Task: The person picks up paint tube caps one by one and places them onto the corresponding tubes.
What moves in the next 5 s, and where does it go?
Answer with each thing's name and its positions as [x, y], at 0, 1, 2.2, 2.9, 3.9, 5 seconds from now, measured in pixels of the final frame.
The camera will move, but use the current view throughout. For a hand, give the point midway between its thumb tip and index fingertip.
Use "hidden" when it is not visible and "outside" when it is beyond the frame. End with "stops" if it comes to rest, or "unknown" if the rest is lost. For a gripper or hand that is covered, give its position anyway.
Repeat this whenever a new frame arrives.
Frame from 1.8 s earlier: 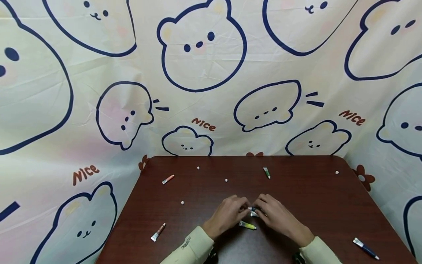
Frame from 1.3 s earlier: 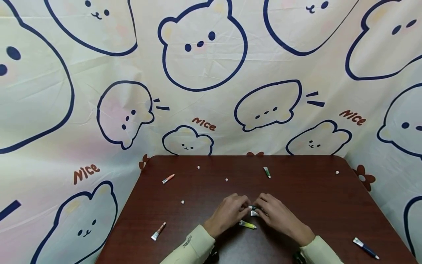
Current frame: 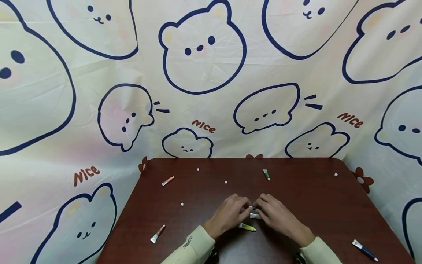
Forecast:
dark green paint tube: [255, 208] [255, 208] [258, 207] [265, 205] [272, 204] [277, 205]
small white cap: [251, 208] [251, 208] [253, 206] [259, 204] [268, 203] [272, 203]
left hand: [247, 208] [247, 209] [246, 207] [235, 201] [216, 195] [194, 188]
right hand: [250, 210] [251, 210] [253, 208] [260, 205] [268, 205] [272, 206]

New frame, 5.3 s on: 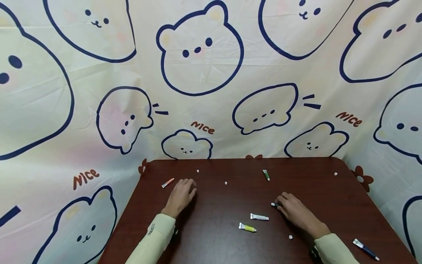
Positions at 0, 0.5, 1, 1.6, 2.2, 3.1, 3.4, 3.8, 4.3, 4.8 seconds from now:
left hand: [191, 188] [186, 186] [184, 185] [179, 184] [176, 181] [171, 180] [168, 182] stops
right hand: [272, 206] [273, 207] [274, 205] [291, 194] [307, 185] [322, 177] [327, 175] [332, 173] [335, 170] [336, 172]

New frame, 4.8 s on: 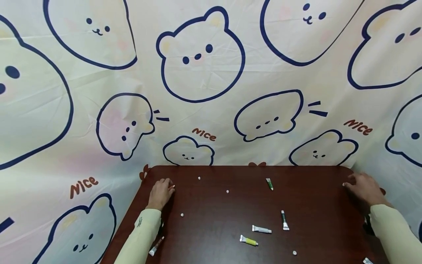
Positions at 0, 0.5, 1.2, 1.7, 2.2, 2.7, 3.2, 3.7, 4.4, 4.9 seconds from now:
orange paint tube: [172, 187] [172, 187] [172, 187] [173, 186] [173, 187] [174, 186] [177, 185] [179, 186] [182, 187] [185, 189]
small white cap: hidden hidden hidden hidden hidden hidden [344, 183] [344, 183] [337, 182] [332, 185]
left hand: [168, 187] [168, 187] [169, 188] [169, 188] [167, 188] [168, 187] [172, 186] [175, 187] [178, 188] [182, 189]
right hand: [345, 181] [343, 182] [341, 184] [340, 184] [342, 185] [341, 185] [342, 184] [341, 184] [333, 183] [328, 187]

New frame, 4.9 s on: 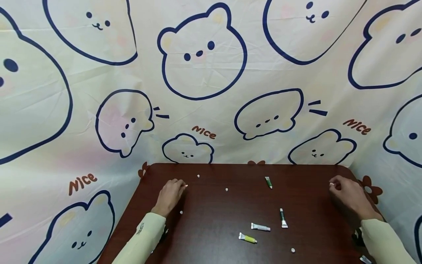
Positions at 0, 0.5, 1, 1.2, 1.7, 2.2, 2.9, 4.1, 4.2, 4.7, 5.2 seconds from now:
orange paint tube: [185, 186] [192, 188] [199, 193] [201, 194] [206, 197] [210, 200] [218, 205] [232, 213] [233, 213] [239, 218] [243, 221]
small white cap: [331, 184] [325, 188] [319, 190] [316, 191] [311, 195] [306, 198] [294, 205] [278, 215] [276, 216] [270, 220] [266, 222]
left hand: [181, 187] [188, 189] [195, 193] [197, 194] [201, 198] [205, 200] [213, 205] [228, 213] [228, 214] [234, 218] [238, 221]
right hand: [326, 186] [320, 189] [313, 191] [311, 192] [306, 197] [300, 199] [288, 206] [272, 216] [271, 217] [264, 221] [261, 223]

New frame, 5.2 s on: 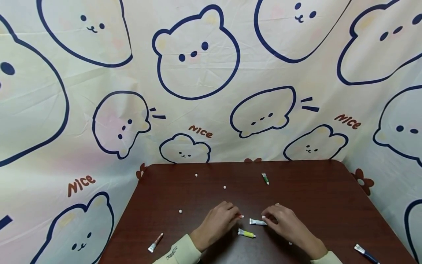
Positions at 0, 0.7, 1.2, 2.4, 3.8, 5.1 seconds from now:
orange paint tube: [241, 217] [247, 220] [250, 223] stops
small white cap: [263, 217] [259, 220] [256, 223] [252, 220] stops
left hand: [236, 217] [242, 221] [245, 223] stops
right hand: [258, 218] [254, 221] [251, 223] [247, 224] stops

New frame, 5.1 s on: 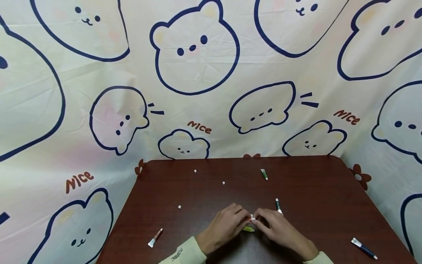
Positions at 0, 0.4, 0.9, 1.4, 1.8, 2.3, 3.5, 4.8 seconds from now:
orange paint tube: [249, 217] [248, 217] [242, 216] [226, 213] [219, 213] [218, 213] [213, 214] [213, 214]
small white cap: [252, 216] [251, 216] [245, 215] [229, 212] [223, 211] stops
left hand: [247, 221] [246, 220] [239, 216] [222, 213] [216, 213] [213, 214] [188, 204] [175, 208]
right hand: [247, 222] [247, 221] [249, 218] [265, 215] [276, 215] [292, 216] [336, 225] [347, 242]

